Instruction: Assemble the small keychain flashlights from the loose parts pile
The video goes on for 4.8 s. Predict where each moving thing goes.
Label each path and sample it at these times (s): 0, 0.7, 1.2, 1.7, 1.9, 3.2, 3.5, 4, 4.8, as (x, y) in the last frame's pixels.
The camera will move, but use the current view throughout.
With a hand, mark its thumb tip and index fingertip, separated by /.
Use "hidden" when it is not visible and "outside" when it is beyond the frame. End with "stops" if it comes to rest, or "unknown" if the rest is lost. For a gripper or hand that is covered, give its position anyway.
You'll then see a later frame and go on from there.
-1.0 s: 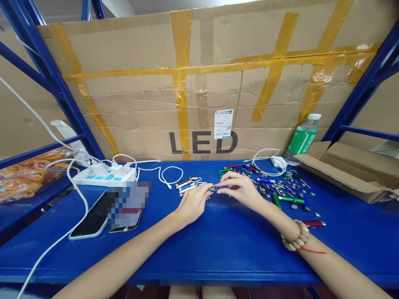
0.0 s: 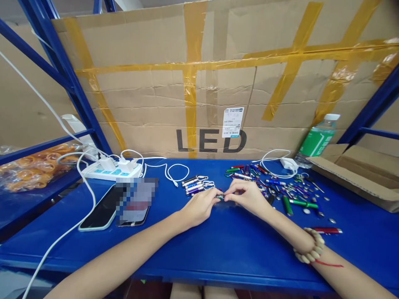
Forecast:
left hand: (218, 199)/(223, 197) (218, 197)/(224, 194) (219, 195)/(226, 191) (219, 194)/(221, 199) (219, 196)/(221, 201) (219, 193)/(225, 189) (220, 193)/(222, 199) (220, 200)/(222, 204) (220, 198)/(224, 195)
right hand: (222, 197)/(224, 197) (221, 194)/(225, 197) (221, 192)/(225, 197) (227, 193)/(223, 189) (229, 193)/(224, 194) (221, 189)/(228, 196) (227, 193)/(222, 189) (225, 201)/(225, 200) (223, 197)/(226, 199)

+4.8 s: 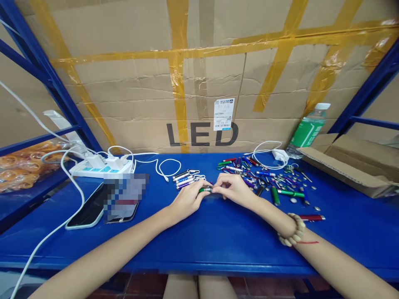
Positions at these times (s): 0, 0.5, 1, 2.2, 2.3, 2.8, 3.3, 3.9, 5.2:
green flashlight barrel: (204, 190) (198, 184) (195, 184) (222, 183) (223, 182) (228, 188) stops
silver flashlight barrel: hidden hidden hidden hidden hidden hidden hidden (229, 171) (215, 182)
small metal end cap: (211, 189) (226, 183) (226, 183) hidden hidden hidden hidden hidden hidden
left hand: (208, 191)/(212, 188) (206, 179)/(210, 181) (206, 178)/(207, 177) (233, 188)/(230, 185) (233, 188)/(230, 186) (236, 191)/(233, 189) (240, 171)/(236, 168) (236, 171)/(232, 170) (224, 184)/(222, 182)
right hand: (211, 190)/(214, 192) (236, 162)/(239, 164) (255, 165)/(250, 162) (246, 177)/(245, 173) (246, 177)/(245, 174) (256, 169)/(255, 170) (255, 167)/(252, 166) (245, 176)/(240, 175) (245, 176)/(242, 174)

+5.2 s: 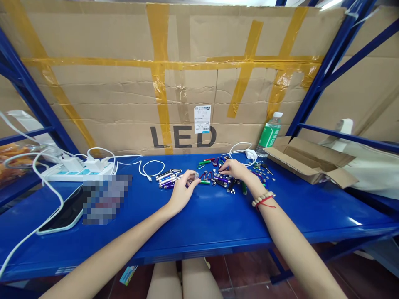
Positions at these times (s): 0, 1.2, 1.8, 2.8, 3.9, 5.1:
right hand: (221, 173)/(219, 171) (202, 176)/(201, 176) (208, 163)/(207, 166) (215, 171)/(215, 171) (223, 176)/(219, 174) (197, 174)/(200, 175)

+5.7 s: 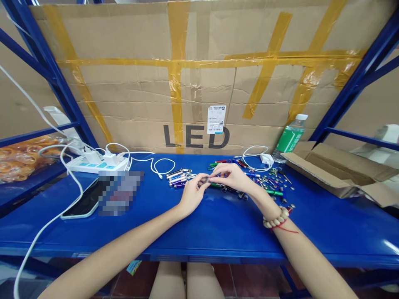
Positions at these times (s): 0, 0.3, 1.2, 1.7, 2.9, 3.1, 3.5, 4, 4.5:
small metal end cap: hidden hidden hidden (213, 170) (208, 183) (207, 183) (207, 177) (210, 185) (209, 186)
left hand: (209, 183)/(211, 178) (209, 182)/(210, 179) (206, 177)/(210, 178) (211, 184)/(212, 182) (206, 186)/(210, 185) (205, 185)/(210, 182) (204, 179)/(210, 181) (208, 186)/(212, 192) (207, 187)/(210, 189)
right hand: (210, 181)/(209, 179) (211, 181)/(211, 181) (221, 187)/(222, 185) (211, 170)/(215, 171) (206, 185)/(208, 185) (204, 184)/(210, 187) (206, 177)/(208, 175) (208, 187)/(212, 185) (207, 187)/(210, 187)

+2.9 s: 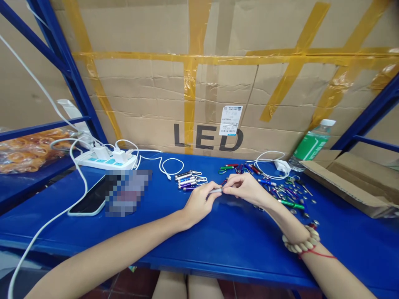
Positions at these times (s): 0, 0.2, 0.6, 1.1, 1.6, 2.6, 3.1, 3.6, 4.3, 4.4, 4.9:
left hand: (220, 193)/(224, 192) (219, 192)/(225, 189) (218, 185)/(223, 187) (223, 193)/(226, 200) (220, 194)/(223, 196) (217, 192)/(219, 191) (217, 189)/(221, 185) (216, 184)/(219, 190) (219, 188)/(220, 196) (219, 190)/(218, 197) (219, 190)/(216, 193)
right hand: (221, 192)/(222, 192) (219, 191)/(224, 194) (221, 184)/(222, 180) (223, 194)/(226, 192) (221, 194)/(224, 193) (218, 193)/(223, 193) (216, 191)/(223, 192) (220, 183)/(222, 180) (221, 189)/(221, 188) (220, 190)/(221, 190) (218, 188)/(222, 187)

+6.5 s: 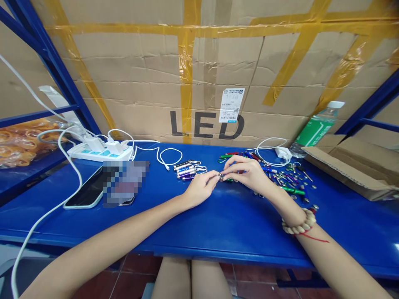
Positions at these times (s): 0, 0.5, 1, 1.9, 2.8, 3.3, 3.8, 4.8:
silver flashlight barrel: (217, 177) (215, 182) (215, 174) (213, 178) (213, 174) (214, 171) (205, 168) (208, 171)
left hand: (219, 176)/(220, 185) (220, 183)/(217, 185) (219, 176)/(223, 173) (217, 180)/(216, 180) (216, 176)/(221, 168) (219, 174)/(223, 171) (213, 165)/(216, 166) (216, 167)/(220, 168)
right hand: (224, 176)/(221, 176) (221, 184)/(224, 183) (219, 176)/(225, 177) (217, 178)/(220, 178) (217, 175)/(220, 179) (219, 170)/(225, 178) (233, 172)/(231, 170) (226, 180)/(225, 176)

